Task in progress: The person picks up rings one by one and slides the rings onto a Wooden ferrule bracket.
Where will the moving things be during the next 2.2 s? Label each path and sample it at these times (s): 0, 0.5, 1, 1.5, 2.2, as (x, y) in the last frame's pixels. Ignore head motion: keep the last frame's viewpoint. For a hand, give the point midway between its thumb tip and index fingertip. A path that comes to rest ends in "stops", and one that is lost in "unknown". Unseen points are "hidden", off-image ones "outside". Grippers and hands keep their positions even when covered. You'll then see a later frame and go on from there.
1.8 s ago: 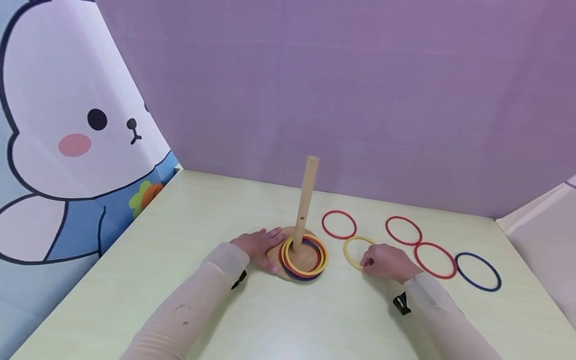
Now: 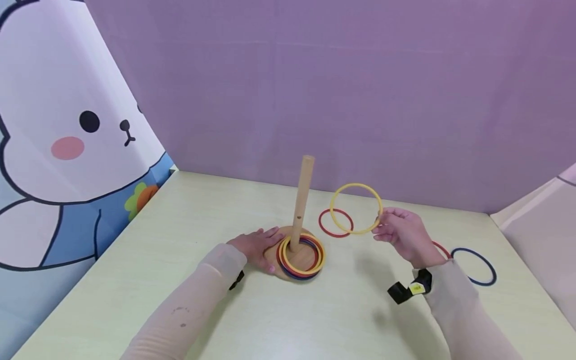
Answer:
yellow plastic ring: (356, 209) (357, 181) (352, 161) (333, 160) hidden
right hand: (376, 218) (379, 194) (374, 175) (354, 171) unknown

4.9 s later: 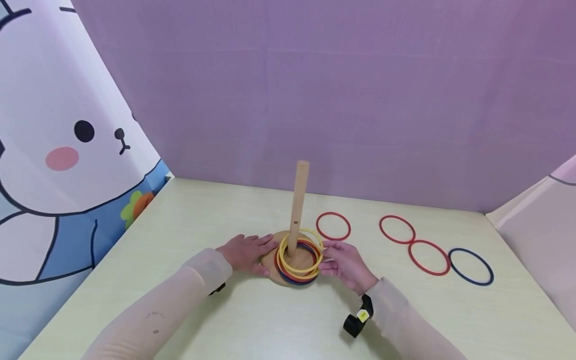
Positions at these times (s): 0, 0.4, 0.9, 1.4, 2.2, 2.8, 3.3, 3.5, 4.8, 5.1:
red plastic ring: (333, 226) (333, 226) (333, 226) (333, 226) (334, 226) (339, 251) (344, 277) (343, 269) (359, 206) (355, 195)
right hand: (319, 251) (320, 251) (321, 254) (334, 238) (345, 232) (352, 252) (352, 269) (354, 260) (380, 204) (379, 195)

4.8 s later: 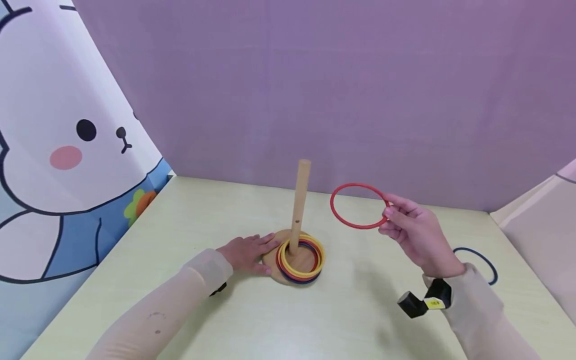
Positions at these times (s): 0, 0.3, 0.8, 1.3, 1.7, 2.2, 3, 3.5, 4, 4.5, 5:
red plastic ring: (360, 206) (356, 195) (340, 176) (318, 172) (315, 173) (310, 188) (307, 222) (307, 240) (304, 253) stops
right hand: (382, 204) (380, 194) (363, 176) (341, 174) (338, 175) (331, 189) (325, 223) (323, 241) (322, 250) (320, 251) (353, 243)

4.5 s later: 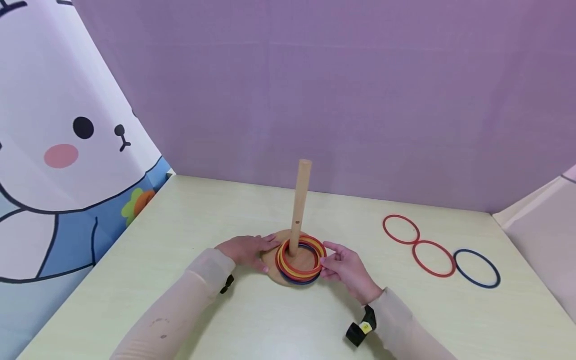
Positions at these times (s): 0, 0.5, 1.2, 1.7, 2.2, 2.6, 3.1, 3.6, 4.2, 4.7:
red plastic ring: (401, 229) (401, 229) (401, 228) (385, 246) (379, 261) (378, 266) (372, 271) (367, 253) (361, 210) hidden
right hand: (321, 253) (354, 244) (394, 245) (393, 264) (390, 261) (389, 266) (383, 267) (380, 248) (380, 207) unknown

